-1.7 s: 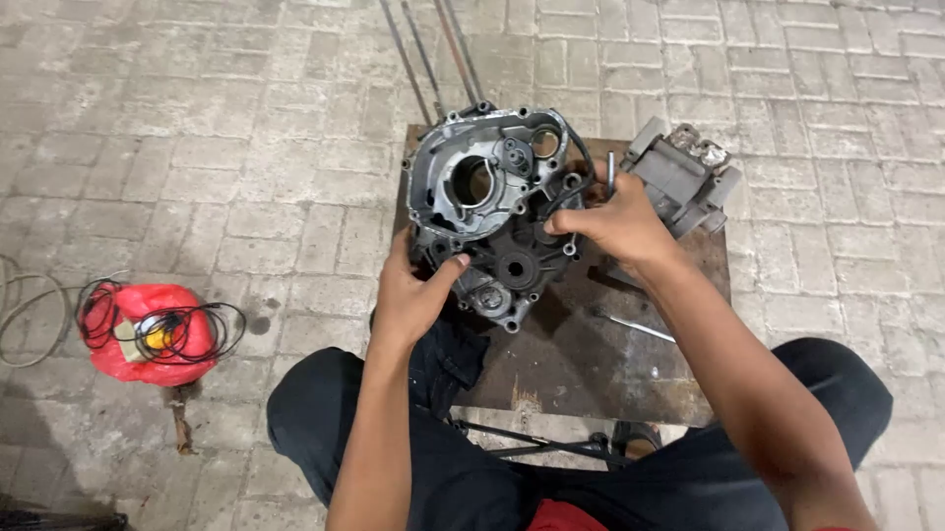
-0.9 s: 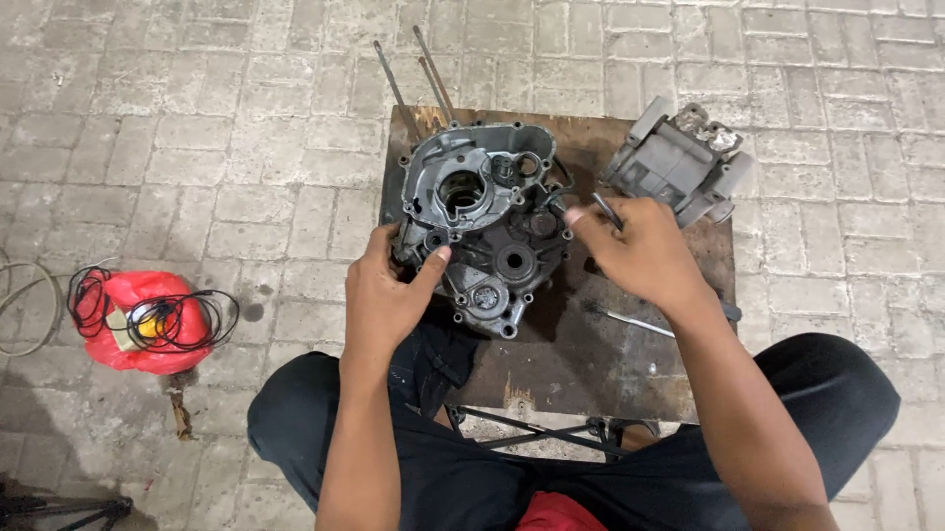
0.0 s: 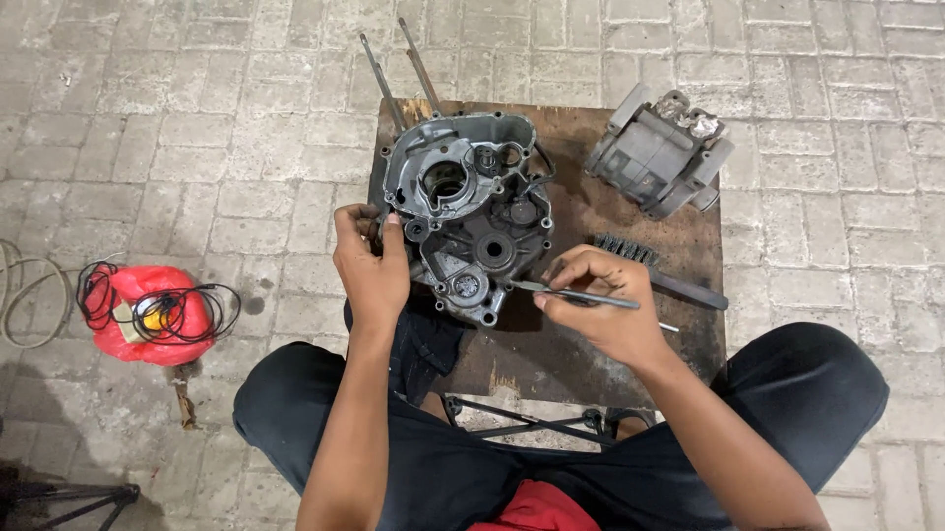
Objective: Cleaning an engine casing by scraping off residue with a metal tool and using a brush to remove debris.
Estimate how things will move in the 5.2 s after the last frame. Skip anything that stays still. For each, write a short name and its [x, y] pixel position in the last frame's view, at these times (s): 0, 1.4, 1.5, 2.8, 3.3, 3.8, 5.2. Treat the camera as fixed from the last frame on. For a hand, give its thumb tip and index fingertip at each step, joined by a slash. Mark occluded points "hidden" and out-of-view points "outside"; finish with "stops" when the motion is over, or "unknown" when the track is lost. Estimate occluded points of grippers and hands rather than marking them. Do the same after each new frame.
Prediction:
thin metal scraper: [576, 295] [585, 307] [584, 311] [588, 306] [576, 309] [577, 311] [568, 320]
left hand: [382, 218]/[376, 212] [392, 218]/[402, 245] [392, 222]/[408, 249] [458, 236]/[453, 259] stops
right hand: [540, 298]/[557, 289] [544, 293]/[562, 304] [546, 293]/[565, 304] [542, 292]/[561, 306] [535, 302]/[559, 313] [533, 299]/[556, 310] [536, 293]/[547, 307]

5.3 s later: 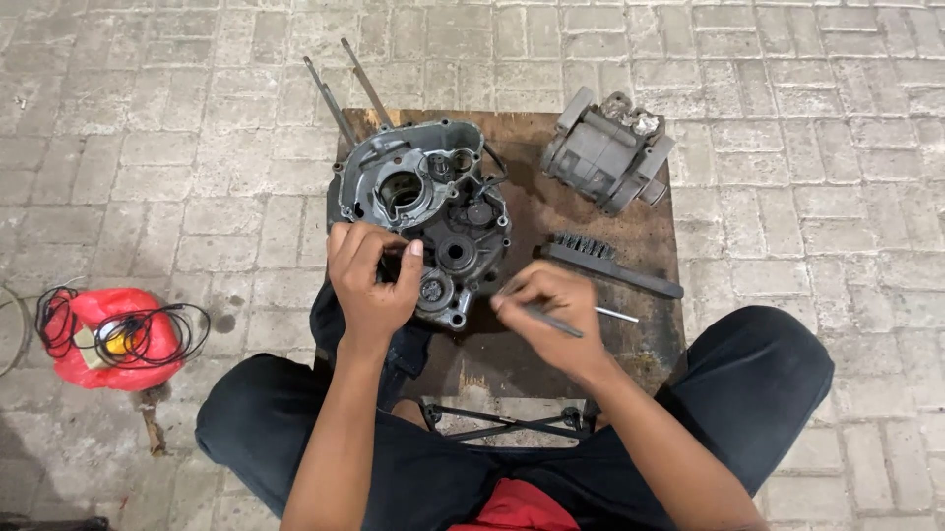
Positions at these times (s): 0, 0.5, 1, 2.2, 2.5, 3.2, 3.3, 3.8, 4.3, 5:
thin metal scraper: [539, 314] [539, 309] [526, 309] [523, 319] [508, 328] [503, 324] [512, 322] [525, 319] [525, 301] [523, 316]
left hand: [409, 234]/[409, 261] [409, 234]/[407, 261] [412, 240]/[408, 263] [431, 250]/[433, 269] stops
right hand: [491, 300]/[508, 310] [492, 299]/[513, 308] [484, 291]/[501, 304] [499, 313]/[507, 315] [479, 319]/[489, 322] [473, 306]/[484, 313] [487, 305]/[499, 314] [500, 304]/[512, 311] [502, 283]/[514, 295] [497, 301]/[509, 310]

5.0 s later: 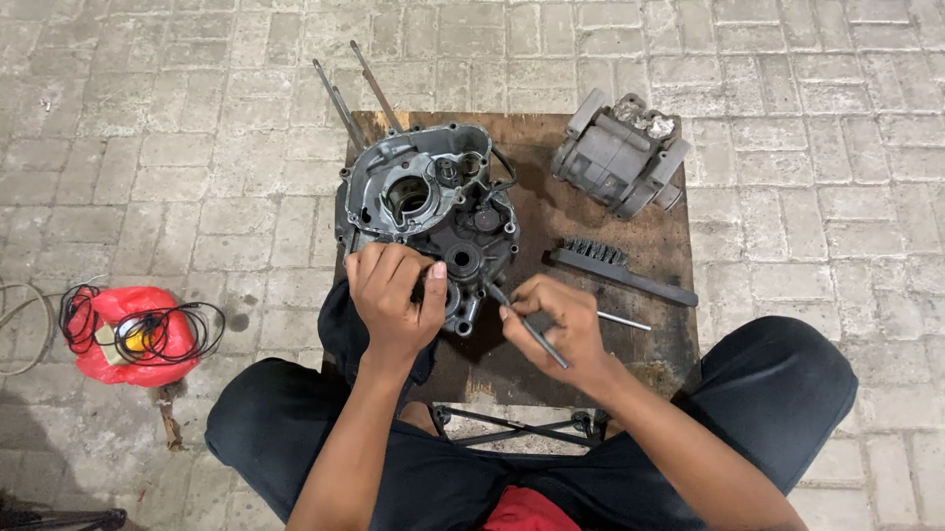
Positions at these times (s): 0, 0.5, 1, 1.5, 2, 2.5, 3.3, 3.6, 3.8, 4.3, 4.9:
thin metal scraper: [530, 327] [513, 343] [540, 316] [545, 312] [535, 343] [523, 339] [549, 309] [556, 303] [540, 323] [543, 315] [525, 333]
left hand: [438, 259]/[434, 279] [438, 260]/[435, 279] [437, 258]/[435, 282] [438, 258]/[435, 282] [438, 257]/[436, 280] [440, 257]/[436, 281] [438, 257]/[437, 282] [436, 257]/[435, 280] [438, 257]/[436, 280] [430, 254]/[436, 271] [440, 249]/[442, 261]
right hand: [504, 312]/[515, 321] [485, 326]/[500, 333] [515, 297]/[531, 310] [518, 290]/[532, 305] [510, 326]/[526, 336] [498, 323]/[516, 331] [517, 294]/[531, 301] [526, 285]/[534, 297] [506, 312]/[522, 323] [518, 300]/[532, 310] [487, 318]/[506, 328]

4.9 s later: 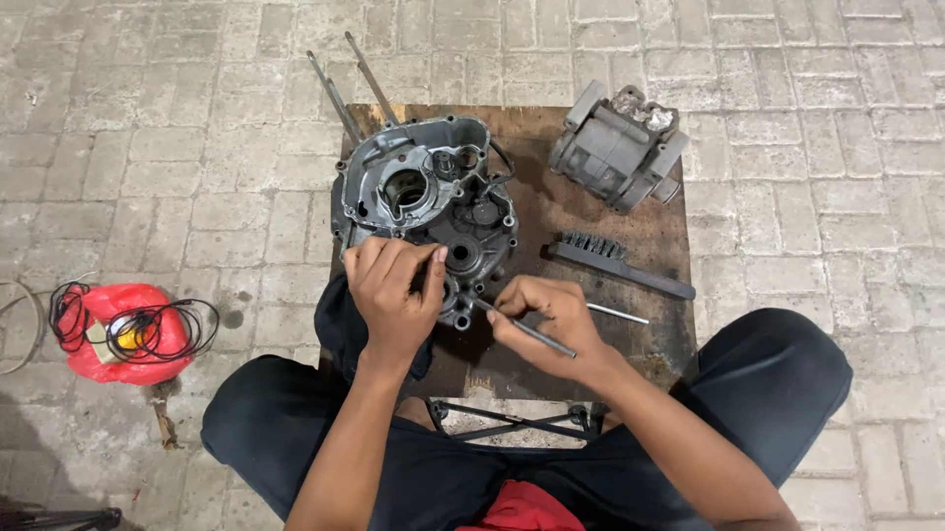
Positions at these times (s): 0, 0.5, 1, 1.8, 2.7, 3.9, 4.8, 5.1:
thin metal scraper: [526, 327] [533, 307] [508, 317] [528, 324] [526, 330] [463, 386] [496, 356] [492, 387]
left hand: [440, 242]/[442, 255] [435, 243]/[434, 266] [429, 246]/[429, 271] [416, 259]/[433, 260] [400, 265]/[429, 256] [403, 243]/[413, 253] stops
right hand: [487, 313]/[506, 322] [496, 303]/[511, 308] [471, 303]/[484, 307] [490, 310]/[509, 323] [488, 318]/[503, 327] [444, 380]/[453, 382] [476, 365]/[477, 354] [474, 386]/[479, 386]

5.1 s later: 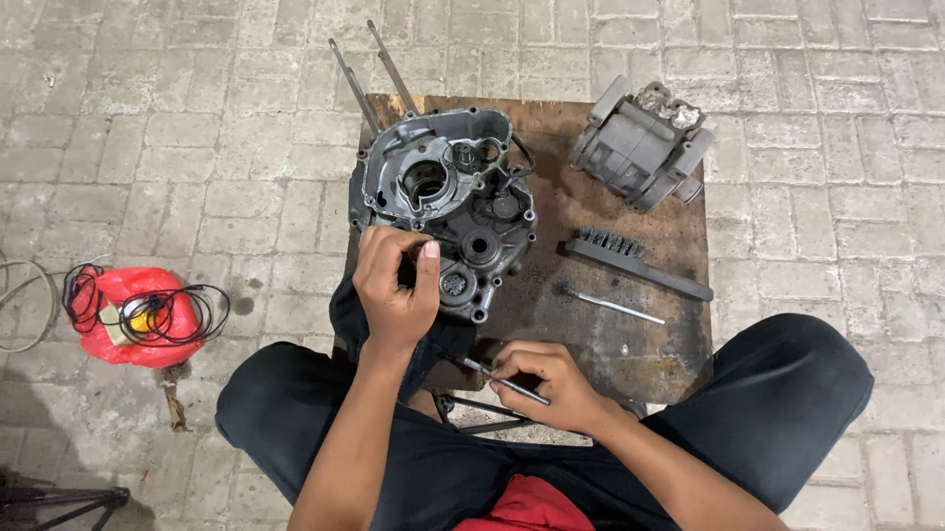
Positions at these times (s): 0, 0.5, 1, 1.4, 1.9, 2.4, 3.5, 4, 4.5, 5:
thin metal scraper: [506, 382] [511, 351] [508, 349] [517, 360] [522, 369] [544, 356] [565, 336] [581, 327] [597, 318] [586, 317]
dark cloth rag: [422, 345] [422, 345] [422, 345] [422, 345] [422, 345] [422, 345] [411, 339] [397, 340] stops
left hand: [423, 236]/[435, 246] [425, 237]/[437, 248] [427, 236]/[438, 250] [427, 239]/[439, 254] [424, 237]/[436, 253] [423, 237]/[435, 252] [490, 281]/[479, 281] [513, 338]/[497, 304] [519, 315]/[507, 295] [528, 320]/[513, 302]
right hand: [488, 381]/[493, 381] [490, 346]/[495, 356] [487, 339]/[500, 354] [497, 358]/[505, 358] [507, 373]/[511, 371] [529, 355]/[545, 363] [550, 340]/[567, 336] [565, 330]/[586, 331] [591, 312]/[606, 326] [594, 313]/[602, 323]

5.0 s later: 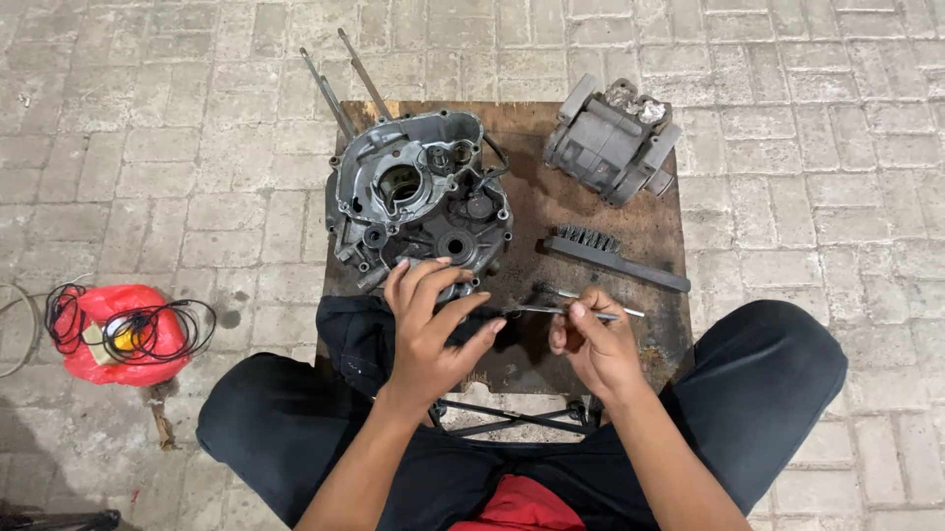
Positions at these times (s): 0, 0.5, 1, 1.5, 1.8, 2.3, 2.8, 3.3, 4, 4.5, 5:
thin metal scraper: [565, 311] [534, 324] [569, 224] [558, 236] [558, 249] [573, 247] [577, 250] [573, 258] [594, 263] [585, 261] hidden
dark wire brush: [617, 260] [617, 260] [629, 262] [675, 242] [590, 232] [637, 231] [644, 234] [664, 269] [669, 264] [666, 261] [645, 239]
left hand: [503, 316]/[487, 299] [543, 326]/[554, 319] [567, 238]/[590, 233] [552, 242]/[564, 276] [563, 231]/[568, 273] [577, 245]/[570, 284] [585, 245]/[580, 291] [576, 253]/[608, 262] [607, 264]/[613, 295] [581, 264]/[585, 298] [584, 269]/[581, 303]
right hand: [573, 307]/[581, 317] [565, 317]/[558, 334] [625, 281]/[624, 250] [685, 236]/[674, 254] [582, 225]/[600, 233] [646, 211]/[631, 256] [646, 217]/[650, 251] [697, 236]/[674, 251] [702, 246]/[650, 270] [683, 247]/[630, 276] [639, 228]/[657, 258]

